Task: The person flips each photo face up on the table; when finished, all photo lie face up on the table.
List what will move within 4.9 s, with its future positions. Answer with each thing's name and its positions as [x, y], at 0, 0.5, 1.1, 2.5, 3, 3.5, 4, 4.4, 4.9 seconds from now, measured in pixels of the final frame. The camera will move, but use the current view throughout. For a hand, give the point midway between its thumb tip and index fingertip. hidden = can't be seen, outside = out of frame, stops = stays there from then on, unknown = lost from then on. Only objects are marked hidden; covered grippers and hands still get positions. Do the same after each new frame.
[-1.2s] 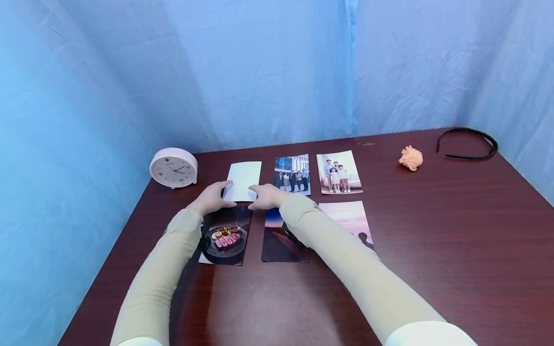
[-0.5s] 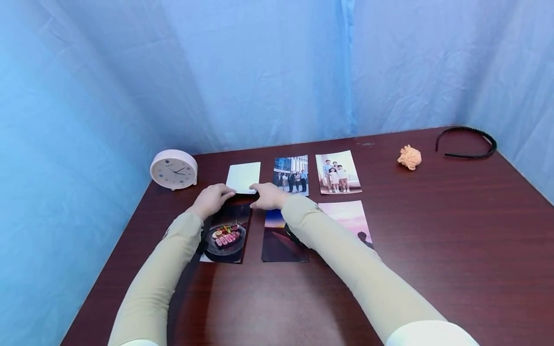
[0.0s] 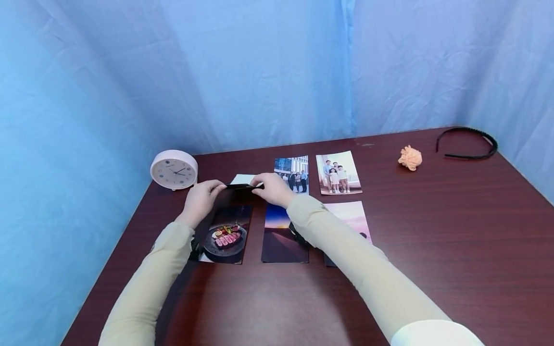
photo of a ramen bowl: [244, 183] [240, 182] [247, 168] [269, 176] [263, 180] [258, 165] [254, 163] [249, 159] [247, 163]
left hand: [231, 187] [219, 173] [221, 175] [238, 173] [233, 174] [246, 180] [254, 178] [241, 174] [237, 172]
right hand: [256, 189] [259, 173] [271, 167] [298, 159] [293, 166] [292, 162] [289, 167] [284, 169] [274, 177]

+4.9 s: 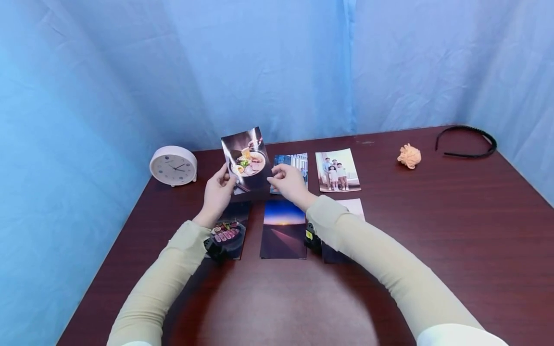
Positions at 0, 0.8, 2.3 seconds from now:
photo of a ramen bowl: [247, 160] [242, 166] [242, 174]
left hand: [237, 169] [233, 182] [231, 186]
right hand: [273, 175] [262, 177] [259, 182]

